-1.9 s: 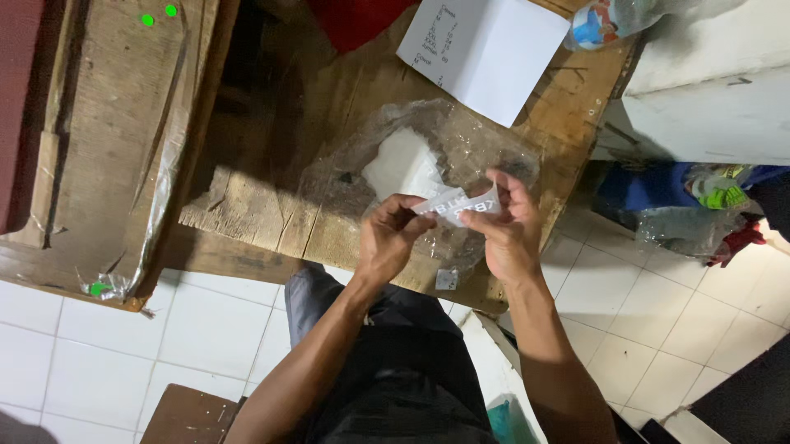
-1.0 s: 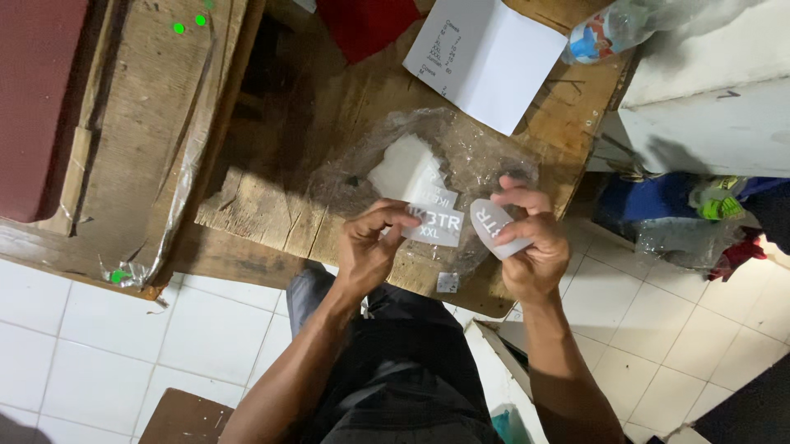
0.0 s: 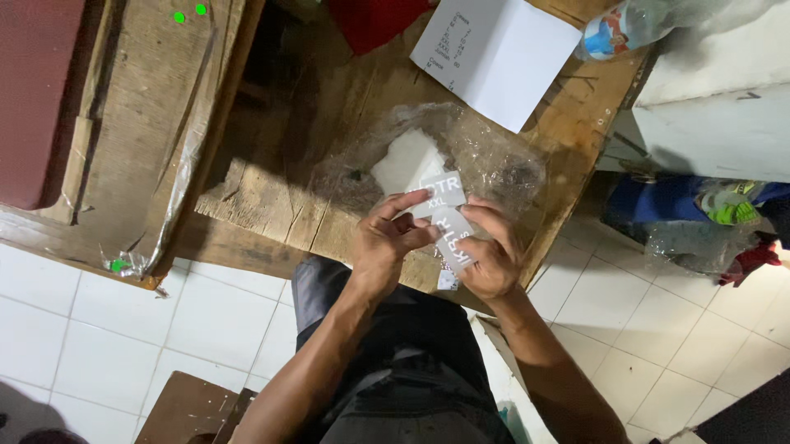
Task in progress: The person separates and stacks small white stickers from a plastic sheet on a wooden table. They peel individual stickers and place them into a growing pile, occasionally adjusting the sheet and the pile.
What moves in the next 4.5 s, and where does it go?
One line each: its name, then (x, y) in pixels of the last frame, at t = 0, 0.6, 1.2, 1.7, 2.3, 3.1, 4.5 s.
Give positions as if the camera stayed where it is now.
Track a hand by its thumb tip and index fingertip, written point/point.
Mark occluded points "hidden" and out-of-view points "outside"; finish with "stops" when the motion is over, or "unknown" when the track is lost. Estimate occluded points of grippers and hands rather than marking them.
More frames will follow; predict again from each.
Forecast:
rectangular IKBTR XXL sticker: (438, 194) (433, 175) (371, 186) (362, 186) (354, 188) (346, 182) (413, 121)
round-ended IKBTR S sticker: (454, 237) (471, 221) (500, 182) (490, 186) (490, 186) (490, 186) (462, 160)
left hand: (439, 232)/(425, 195) (434, 212)/(419, 176) (361, 194)/(351, 185) (347, 193)/(347, 184) (349, 201)/(337, 181) (339, 198)/(337, 186) (392, 122)/(393, 122)
right hand: (436, 240)/(455, 246) (486, 233)/(494, 223) (505, 197)/(516, 194) (452, 203)/(457, 185) (453, 206)/(451, 187) (400, 191)/(420, 160) (469, 177)/(474, 160)

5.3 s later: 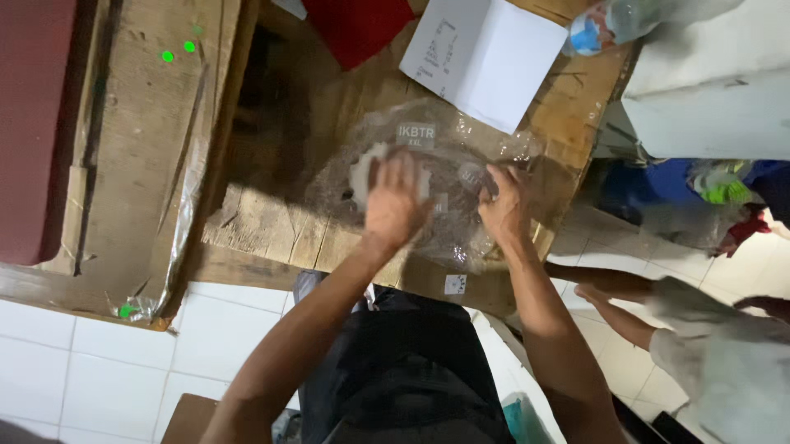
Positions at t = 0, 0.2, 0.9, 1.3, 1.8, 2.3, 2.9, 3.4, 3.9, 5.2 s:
rectangular IKBTR XXL sticker: (416, 136) (416, 136) (416, 136) (446, 158) (464, 156) (453, 171) (453, 171) (453, 171) (453, 171) hidden
round-ended IKBTR S sticker: (473, 175) (478, 182) (492, 193) stops
bunch of white stickers: hidden hidden hidden hidden hidden (422, 199) (428, 198) (428, 228) (425, 231) (360, 242)
left hand: (433, 199)/(421, 161) (434, 233)/(434, 199) (405, 153)/(406, 121) (437, 154)/(437, 161) (449, 170)/(447, 166) (396, 249)/(396, 230) (394, 251)/(386, 231) (428, 232)/(424, 229) (436, 234)/(430, 227) (365, 245)/(357, 240)
right hand: (483, 187)/(484, 168) (485, 188)/(493, 168) (496, 196)/(515, 185) (502, 214)/(512, 207) (495, 220)/(502, 211) (423, 204)/(434, 200) (442, 217)/(454, 209) (465, 240)/(469, 232) (467, 236)/(474, 233) (454, 195)/(446, 185)

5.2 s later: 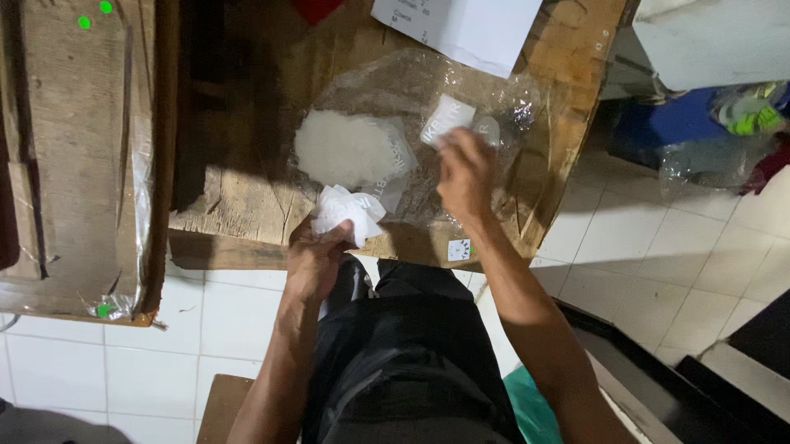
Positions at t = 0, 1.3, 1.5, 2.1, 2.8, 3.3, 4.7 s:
bunch of white stickers: (348, 213) (364, 219) (374, 215) (398, 203) (389, 205) (379, 202) (405, 199)
left hand: (353, 216)/(345, 211) (369, 228)/(360, 223) (380, 222)/(373, 217) (392, 211)/(388, 197) (400, 218)/(390, 190) (393, 221)/(371, 180) (341, 195)/(357, 169)
right hand: (447, 153)/(437, 142) (474, 168)/(472, 166) (439, 179)/(437, 165) (443, 218)/(450, 198) (439, 197)/(436, 183) (454, 131)/(470, 100) (430, 200)/(430, 186)

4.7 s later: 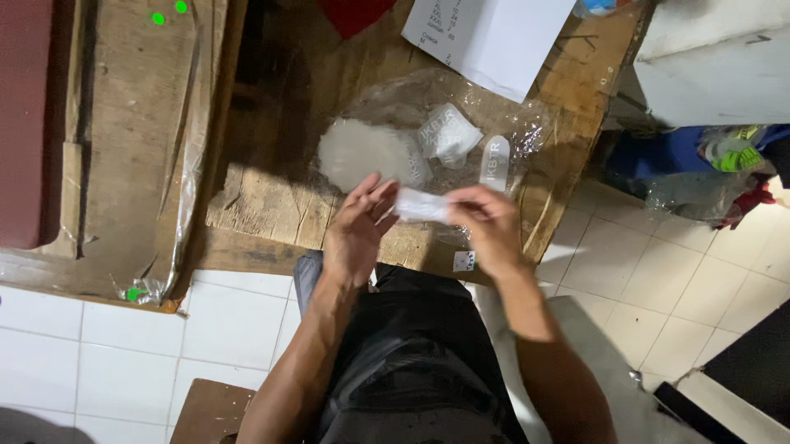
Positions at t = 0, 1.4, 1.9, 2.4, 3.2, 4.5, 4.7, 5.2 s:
bunch of white stickers: hidden hidden (392, 169) (386, 181) (364, 177) (288, 172) (292, 181) (375, 176)
left hand: (364, 197)/(377, 174) (345, 181)/(329, 164) (368, 174)/(344, 157) (376, 174)/(380, 169) (344, 173)/(337, 170) (297, 181)/(286, 173) (296, 195)/(283, 187) (382, 181)/(376, 171)
right hand: (446, 208)/(447, 195) (389, 167)/(396, 141) (410, 176)/(416, 162) (401, 188)/(411, 165) (507, 159)/(512, 143) (381, 189)/(388, 160) (433, 192)/(430, 172) (481, 196)/(480, 185)

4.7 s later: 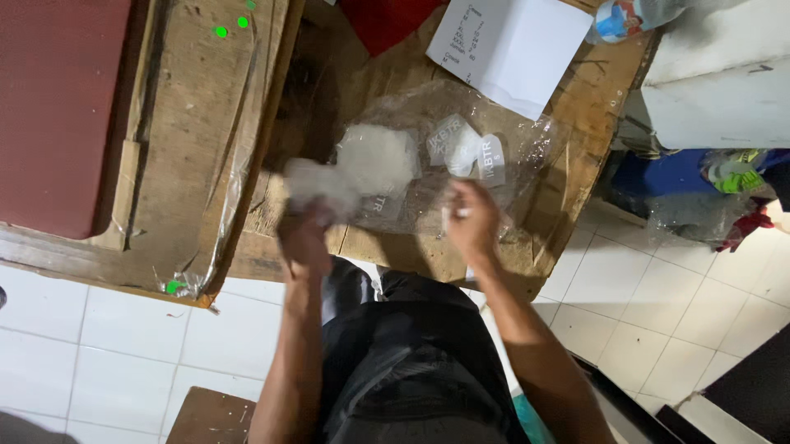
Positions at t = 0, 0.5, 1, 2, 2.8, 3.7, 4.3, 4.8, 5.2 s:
round-ended IKBTR S sticker: (491, 160) (491, 160) (527, 159) (518, 173) stops
bunch of white stickers: (318, 187) (398, 186) (396, 187) (412, 194) (402, 191) (428, 211) (394, 226) (371, 223) (418, 179)
round-ended IKBTR sticker: hidden hidden hidden (407, 172) (402, 170) (455, 194) (462, 224) (543, 122) (522, 33)
rectangular IKBTR sticker: hidden hidden hidden hidden (501, 197) hidden hidden (467, 219) (467, 219)
left hand: (323, 200)/(308, 193) (405, 190)/(398, 181) (395, 191)/(389, 185) (404, 205)/(404, 194) (391, 194)/(390, 179) (429, 205)/(426, 200) (396, 219)/(390, 215) (375, 216)/(367, 209) (422, 175)/(412, 169)
right hand: (451, 203)/(449, 183) (496, 209)/(496, 198) (492, 172)/(487, 169) (448, 223)/(452, 198) (524, 217)/(521, 205) (476, 217)/(480, 213) (464, 218)/(461, 221) (554, 131)/(551, 123) (559, 100)/(564, 75)

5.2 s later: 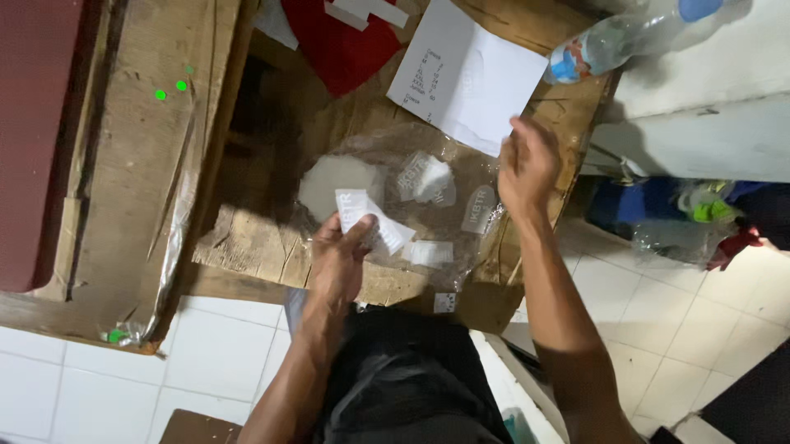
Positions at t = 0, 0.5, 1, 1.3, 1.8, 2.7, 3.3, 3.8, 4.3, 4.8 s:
bunch of white stickers: (370, 220) (417, 229) (334, 245) (297, 256) (362, 247) (300, 258) (351, 254) (386, 266) (358, 261) (334, 265)
rectangular IKBTR sticker: hidden (434, 249) (492, 223) (396, 222) stops
rectangular IKBTR sticker: hidden hidden hidden hidden (388, 269) (499, 241) (431, 261) stops
rectangular IKBTR XL sticker: hidden hidden hidden hidden hidden hidden hidden (413, 268) (553, 213) (518, 228)
left hand: (374, 216)/(365, 210) (415, 225)/(410, 217) (325, 241)/(323, 232) (284, 255)/(284, 247) (361, 251)/(359, 242) (298, 258)/(302, 254) (353, 258)/(351, 253) (364, 249)/(387, 250) (315, 243)/(358, 245) (300, 250)/(346, 248)
right hand: (509, 143)/(512, 120) (442, 245)/(453, 224) (509, 237)/(519, 222) (413, 225)/(407, 216) (403, 277)/(405, 264) (524, 241)/(528, 232) (446, 257)/(450, 241) (433, 259)/(434, 252) (587, 217)/(592, 213) (550, 226)/(553, 224)

